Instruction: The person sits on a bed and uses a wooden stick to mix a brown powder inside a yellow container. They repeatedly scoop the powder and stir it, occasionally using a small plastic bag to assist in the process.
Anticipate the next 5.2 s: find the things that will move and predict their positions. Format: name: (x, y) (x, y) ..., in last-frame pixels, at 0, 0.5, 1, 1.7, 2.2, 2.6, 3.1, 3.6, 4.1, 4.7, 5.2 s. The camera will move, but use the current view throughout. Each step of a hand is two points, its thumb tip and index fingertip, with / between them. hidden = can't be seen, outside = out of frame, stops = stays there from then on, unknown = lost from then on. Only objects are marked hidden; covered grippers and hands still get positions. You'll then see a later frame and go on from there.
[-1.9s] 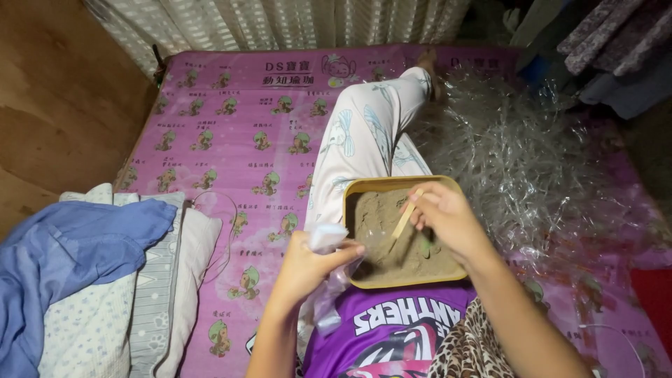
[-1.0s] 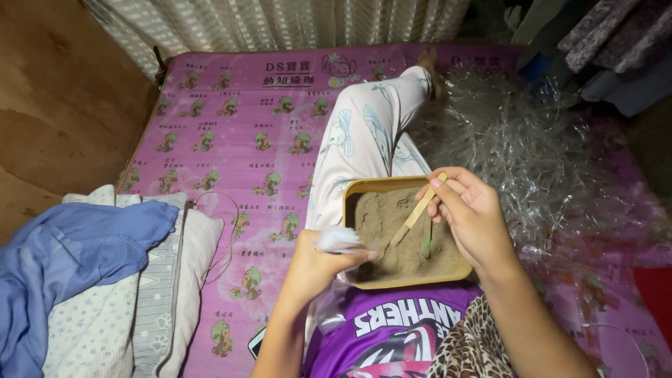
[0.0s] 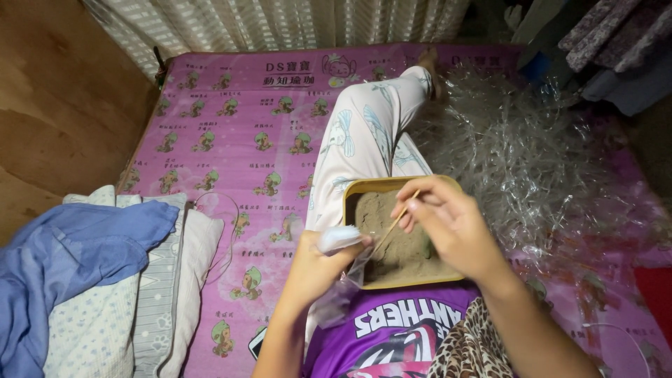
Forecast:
flat wooden stick: (394, 225) (419, 188) (425, 180) stops
bundle of small plastic bags: (337, 240) (317, 234) (321, 237) (333, 248) (347, 283) (334, 252) (326, 242) (333, 245) (338, 254) (331, 241) (314, 233)
small clear plastic bag: (358, 265) (352, 246) (359, 259) (346, 276) (397, 235) (380, 254) (364, 225) (362, 233) (390, 226) hidden hidden
left hand: (372, 250)/(364, 247) (355, 235)/(351, 238) (372, 249)/(366, 242) (362, 266)/(348, 268) (368, 320)/(378, 314) (366, 276)/(351, 278) (356, 247)/(360, 254) (367, 261)/(359, 257) (367, 277)/(373, 255) (358, 247)/(373, 259) (348, 233)/(351, 241)
right hand: (412, 202)/(399, 192) (439, 173)/(432, 171) (367, 232)/(368, 226) (348, 261)/(331, 253) (423, 177)/(405, 172) (376, 226)/(362, 231) (361, 253)/(364, 242) (353, 249)/(378, 244) (412, 185)/(417, 201) (423, 193)/(421, 188) (377, 232)/(366, 235)

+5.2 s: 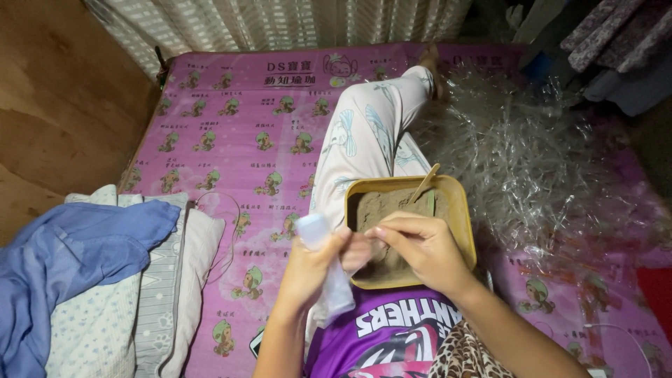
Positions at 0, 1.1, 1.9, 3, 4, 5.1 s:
flat wooden stick: (424, 183) (395, 222) (412, 202) (432, 182) (405, 221) (379, 224)
bundle of small plastic bags: (315, 233) (321, 242) (325, 236) (335, 241) (328, 242) (337, 241)
small clear plastic bag: (365, 250) (357, 253) (349, 260) (354, 273) (348, 275) (355, 268)
left hand: (349, 233)/(352, 241) (358, 254)/(353, 255) (367, 249)/(362, 244) (372, 254)/(361, 256) (366, 257)/(359, 260) (376, 253)/(364, 242)
right hand: (378, 232)/(367, 235) (405, 204)/(400, 200) (426, 174)/(419, 167) (373, 246)/(373, 222) (411, 209)/(405, 203) (382, 209)/(373, 200)

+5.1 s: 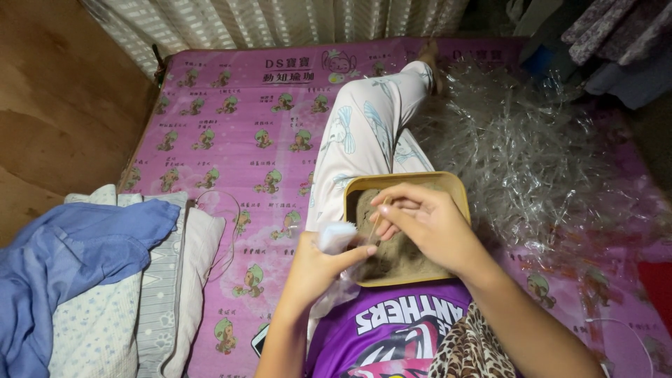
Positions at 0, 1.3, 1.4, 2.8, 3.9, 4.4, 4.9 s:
flat wooden stick: (378, 222) (423, 180) (423, 180) (423, 180) (423, 180) (423, 180) (418, 186)
bundle of small plastic bags: (336, 238) (355, 290) (352, 288) (324, 250) (328, 240) (326, 243) (310, 248)
small clear plastic bag: (355, 266) (382, 251) (385, 239) (352, 258) hidden hidden hidden
left hand: (375, 250)/(364, 240) (370, 328)/(381, 318) (369, 324)/(376, 319) (360, 268)/(356, 258) (362, 252)/(359, 266) (362, 264)/(364, 251) (353, 258)/(337, 277)
right hand: (381, 206)/(372, 197) (409, 186)/(390, 185) (417, 176)/(399, 176) (360, 256)/(361, 256) (356, 248)/(354, 232) (364, 252)/(361, 247) (419, 182)/(415, 176)

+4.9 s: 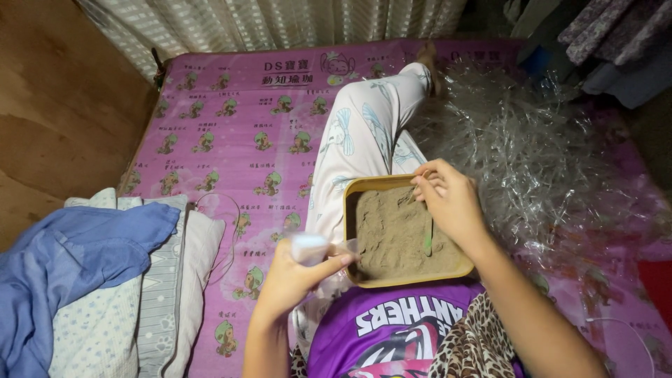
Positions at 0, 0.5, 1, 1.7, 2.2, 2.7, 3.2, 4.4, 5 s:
flat wooden stick: (417, 187) (389, 238) (406, 213) (389, 216) (416, 185) stops
bundle of small plastic bags: (310, 249) (312, 245) (329, 244) (339, 242) (309, 237) (315, 244) (336, 262) (327, 245) (333, 249)
small clear plastic bag: (342, 262) (343, 247) (348, 256) (356, 253) (346, 242) (346, 261) (353, 287) (361, 247) (360, 236)
left hand: (353, 259)/(337, 278) (354, 251)/(353, 243) (366, 253)/(357, 251) (372, 241)/(371, 232) (351, 235)/(350, 240) (364, 257)/(356, 250) (371, 283)/(348, 286) (357, 247)/(365, 260) (371, 257)/(363, 253)
right hand: (418, 182)/(414, 177) (389, 216)/(387, 225) (418, 188)/(408, 182) (403, 191)/(388, 182) (434, 167)/(423, 161) (356, 242)/(347, 233) (355, 250)/(336, 259) (368, 247)/(375, 242) (375, 234)/(377, 242)

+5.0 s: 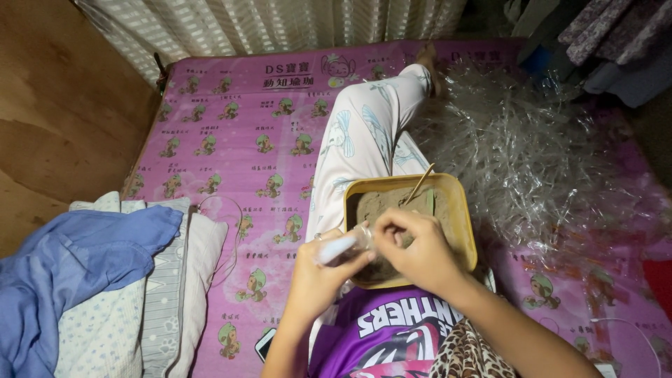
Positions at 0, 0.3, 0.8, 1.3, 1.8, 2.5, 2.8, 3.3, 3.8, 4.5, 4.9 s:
bundle of small plastic bags: (335, 250) (332, 261) (322, 240) (335, 244) (308, 232) (323, 233) (335, 237) (322, 238) (306, 252) (298, 240) (306, 242)
small clear plastic bag: (362, 237) (400, 227) hidden hidden hidden hidden hidden hidden hidden hidden hidden
small clear plastic bag: hidden hidden hidden (363, 257) (353, 262) (349, 278) (355, 281) (358, 284) (335, 278) stops
left hand: (373, 258)/(365, 254) (370, 279)/(369, 245) (341, 239)/(366, 253) (374, 261)/(365, 269) (337, 232)/(346, 252) (323, 219)/(346, 257) (346, 227)/(363, 266) (356, 265)/(344, 255) (350, 267)/(357, 268) (346, 261)/(339, 254) (344, 253)/(341, 258)
right hand: (376, 235)/(379, 243) (436, 175)/(438, 193) (457, 167)/(482, 149) (358, 244)/(360, 246) (370, 253)/(381, 229) (367, 261)/(372, 241) (355, 256)/(346, 229) (367, 262)/(367, 245) (414, 362)/(405, 349) (430, 376)/(406, 375) (429, 374)/(409, 375)

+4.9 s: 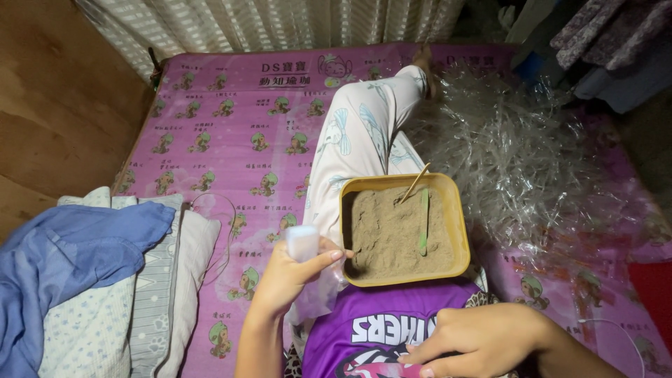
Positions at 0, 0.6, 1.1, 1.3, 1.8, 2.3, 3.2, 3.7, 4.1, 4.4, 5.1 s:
flat wooden stick: (414, 183) (414, 183) (414, 183) (414, 183) (414, 183) (414, 183) (414, 183) (414, 183) (416, 187) (411, 194) (398, 210)
bundle of small plastic bags: (302, 243) (309, 248) (307, 248) (308, 248) (309, 251) (310, 249) (310, 250) (311, 251) (315, 239) (321, 241) (325, 239)
small clear plastic bag: (330, 274) (335, 271) (334, 272) (335, 270) (337, 270) (337, 270) (337, 270) (337, 269) (341, 259) (343, 258) (343, 265)
left hand: (340, 253)/(337, 258) (347, 264)/(338, 271) (344, 262)/(344, 257) (346, 260)/(338, 264) (353, 271)/(350, 269) (346, 268)/(342, 264) (343, 267)/(342, 262) (343, 258)/(325, 277) (356, 251)/(348, 247) (359, 244)/(353, 243) (361, 254)/(353, 245)
right hand: (423, 374)/(403, 375) (419, 376)/outside (421, 376)/(405, 376) (420, 376)/(408, 377) (420, 376)/outside outside outside (428, 351)/(402, 339) (426, 185)/(425, 164) (423, 182)/(422, 171) (415, 185)/(407, 179)

